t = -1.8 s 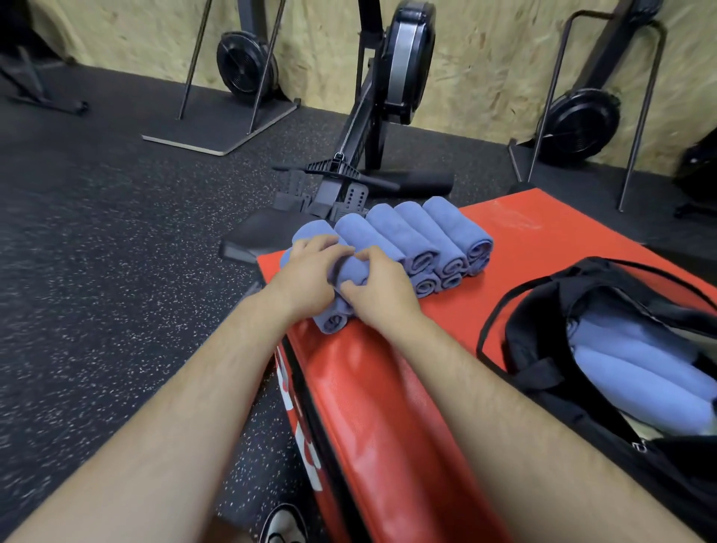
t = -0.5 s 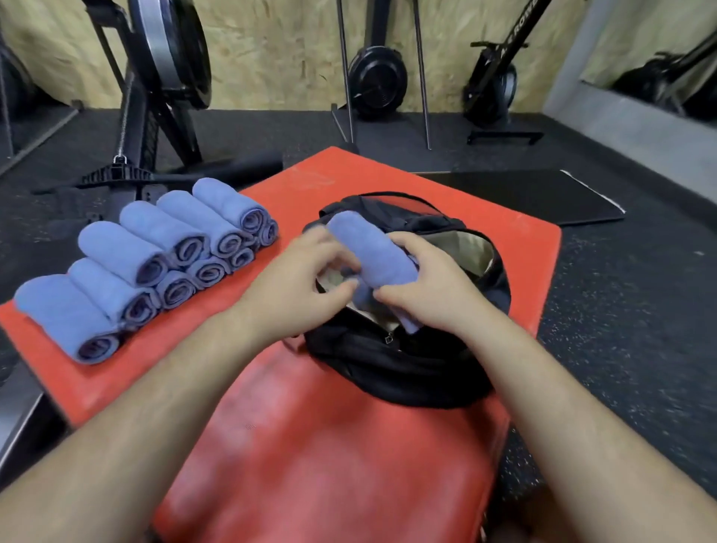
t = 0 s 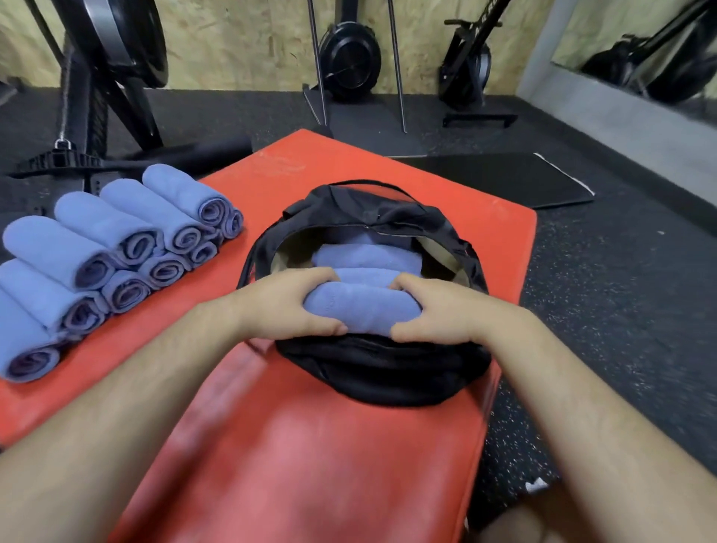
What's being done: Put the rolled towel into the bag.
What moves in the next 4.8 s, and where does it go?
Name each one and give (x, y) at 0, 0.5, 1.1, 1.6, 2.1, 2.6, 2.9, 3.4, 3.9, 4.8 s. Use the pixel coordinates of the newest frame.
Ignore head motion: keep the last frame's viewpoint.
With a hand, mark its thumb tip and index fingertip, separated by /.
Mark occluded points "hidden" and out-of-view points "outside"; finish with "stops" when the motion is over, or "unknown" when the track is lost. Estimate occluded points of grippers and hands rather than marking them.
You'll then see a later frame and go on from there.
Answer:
rolled blue towel: (362, 307) (366, 311) (364, 307) (376, 307) stops
rolled blue towel: (58, 252) (58, 252) (58, 252) (58, 252) (58, 252) (63, 243) (206, 276) (361, 323) (372, 324) (376, 344)
left hand: (346, 327)/(335, 299) (348, 319)/(339, 300) (341, 324)/(321, 275) (302, 272)/(297, 230) (77, 265)/(59, 249) (41, 282)/(24, 221) (159, 310)/(166, 257) (330, 353)/(322, 312) (356, 348)/(335, 321) (362, 342)/(340, 340)
right hand: (390, 334)/(395, 305) (392, 328)/(410, 322) (396, 322)/(396, 279) (320, 272)/(334, 231) (94, 248)/(111, 226) (62, 263)/(87, 233) (232, 301)/(216, 268) (380, 356)/(396, 335) (394, 340)/(417, 329) (405, 347)/(399, 340)

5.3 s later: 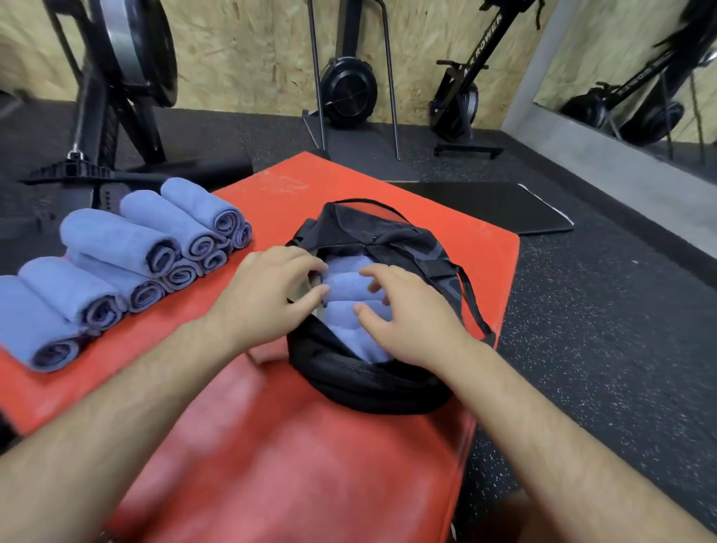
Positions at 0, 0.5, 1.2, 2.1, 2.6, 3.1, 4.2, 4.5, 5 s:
rolled blue towel: (119, 242) (119, 235) (168, 251) (359, 264) (378, 243) (375, 260) (369, 236) (369, 218) (365, 227)
black bag: (379, 307) (379, 307) (379, 307) (379, 307) (379, 307) (375, 309) (379, 293) stops
left hand: (323, 288)/(321, 274) (135, 265)/(135, 245) (122, 267)/(120, 241) (347, 279)/(339, 247) (383, 249)/(361, 223) (339, 236)/(336, 215) (325, 213)/(356, 177) (319, 208)/(355, 171) (309, 210)/(343, 175)
right hand: (358, 306)/(361, 270) (164, 260)/(167, 242) (156, 263)/(145, 231) (376, 279)/(388, 260) (409, 257)/(408, 233) (396, 269)/(389, 235) (367, 247)/(359, 214) (382, 228)/(378, 204) (362, 244)/(372, 202)

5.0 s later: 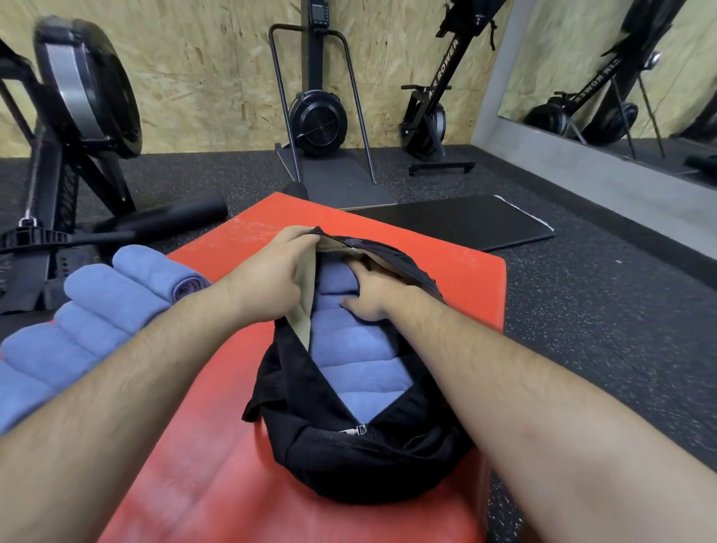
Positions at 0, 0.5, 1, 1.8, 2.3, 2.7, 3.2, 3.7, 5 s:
rolled blue towel: (115, 297) (115, 297) (114, 291) (198, 307) (345, 312) (337, 301) (359, 305) stops
rolled blue towel: (159, 273) (159, 273) (159, 273) (159, 273) (159, 273) (159, 273) (159, 273) (152, 272) (363, 334)
black bag: (364, 367) (335, 369) (335, 369) (335, 369) (362, 377) (355, 374) (361, 367) stops
left hand: (278, 278)/(314, 233) (198, 299)/(203, 260) (87, 328)/(83, 297) (149, 341)/(159, 298) (314, 337)/(300, 301) (268, 322)/(280, 288) (247, 298)/(246, 267) (140, 312)/(139, 292) (340, 355)/(329, 324)
right hand: (344, 299)/(350, 251) (236, 281)/(238, 260) (109, 321)/(130, 306) (207, 341)/(197, 292) (358, 341)/(341, 285) (341, 321)/(329, 278) (281, 293)/(282, 259) (162, 295)/(183, 274) (391, 362)/(382, 323)

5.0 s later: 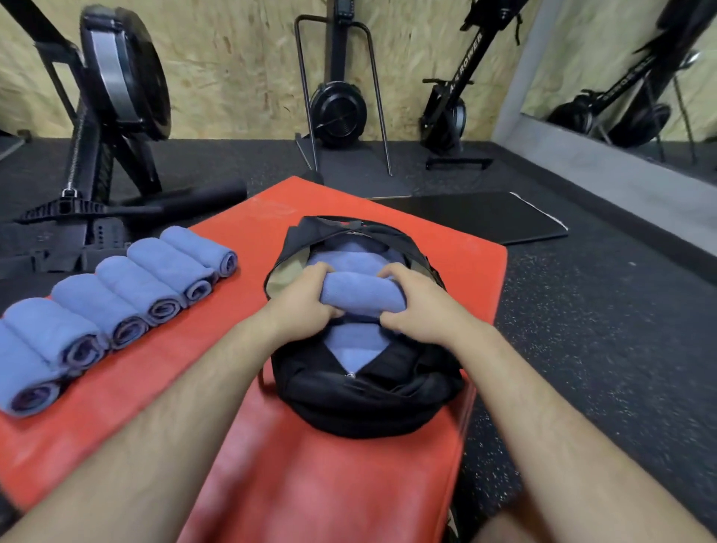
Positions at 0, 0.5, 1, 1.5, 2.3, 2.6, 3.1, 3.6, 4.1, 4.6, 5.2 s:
rolled blue towel: (199, 251) (199, 251) (199, 251) (178, 248) (214, 235) (352, 303) (364, 329) (369, 325) stops
rolled blue towel: (170, 269) (170, 269) (170, 269) (170, 269) (170, 269) (170, 269) (170, 269) (170, 269) (170, 269) (167, 260) (281, 312)
left hand: (341, 310)/(333, 283) (351, 306)/(343, 269) (266, 295)/(266, 257) (180, 293)/(177, 281) (201, 264)/(187, 204) (333, 333)/(331, 285) (345, 340)/(343, 310) (321, 316)/(318, 296) (175, 295)/(174, 276) (159, 290)/(159, 271) (244, 331)/(243, 301)
right hand: (385, 317)/(379, 284) (373, 313)/(382, 271) (277, 302)/(278, 268) (216, 275)/(221, 260) (246, 253)/(235, 221) (386, 310)/(382, 280) (396, 335)/(406, 318) (360, 310)/(365, 287) (202, 290)/(201, 275) (191, 272)/(204, 261) (313, 335)/(306, 286)

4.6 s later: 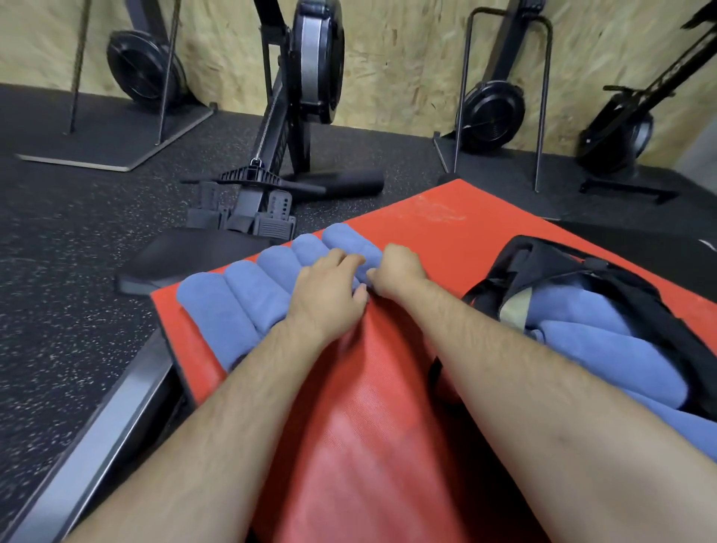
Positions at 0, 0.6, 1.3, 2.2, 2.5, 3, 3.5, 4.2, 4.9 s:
rolled blue towel: (355, 250) (568, 373) (645, 446) (601, 413) (601, 420) (605, 436) (581, 430) (663, 440) (663, 440)
rolled blue towel: (310, 250) (310, 250) (310, 250) (310, 250) (310, 250) (310, 250) (310, 250) (310, 250) (324, 263)
left hand: (361, 286)/(361, 264) (518, 387)/(505, 342) (674, 514)/(610, 449) (622, 459)/(608, 397) (688, 478)/(623, 414) (670, 480)/(654, 442) (657, 462)/(614, 397) (537, 359)/(534, 308) (307, 298)/(291, 283)
right hand: (377, 268)/(388, 259) (629, 431)/(629, 357) outside (704, 481)/(709, 450) (695, 491)/(692, 443) outside/(712, 454) (710, 450)/outside (589, 389)/(582, 335) (329, 290)/(340, 272)

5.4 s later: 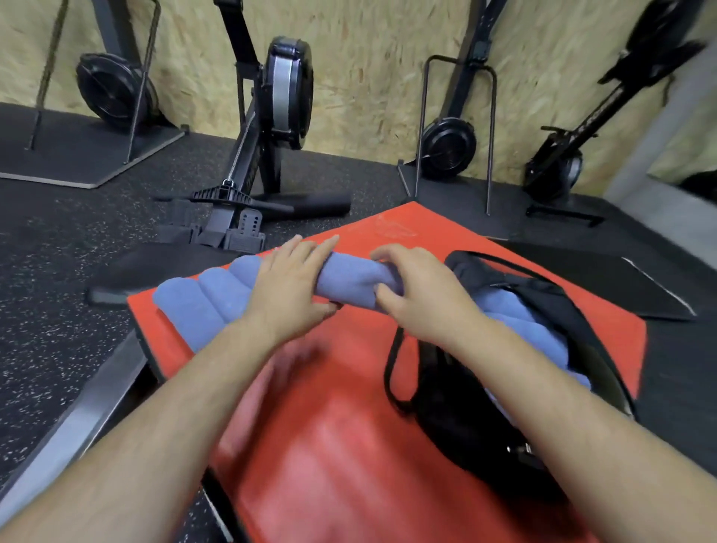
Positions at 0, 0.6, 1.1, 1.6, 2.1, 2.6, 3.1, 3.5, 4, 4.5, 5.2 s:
rolled blue towel: (353, 280) (561, 363) (546, 282) (521, 315) (532, 308) stops
rolled blue towel: (248, 270) (248, 270) (248, 270) (248, 270) (248, 270) (271, 273) (267, 279) (339, 273) (549, 321) (530, 329) (579, 352)
left hand: (336, 308)/(333, 245) (525, 382)/(526, 337) (499, 286)/(506, 263) (487, 323)/(496, 302) (427, 299)/(433, 268) (285, 301)/(276, 295) (266, 307)/(264, 296) (315, 302)/(327, 241) (538, 339)/(542, 296) (533, 329)/(516, 293) (418, 316)/(413, 298)
right hand: (384, 288)/(375, 259) (598, 395)/(596, 370) (578, 306)/(577, 275) (553, 332)/(535, 306) (463, 300)/(460, 264) (293, 299)/(295, 288) (268, 307)/(279, 289) (357, 287)/(351, 254) (610, 349)/(609, 307) (555, 335)/(554, 302) (450, 325)/(441, 290)

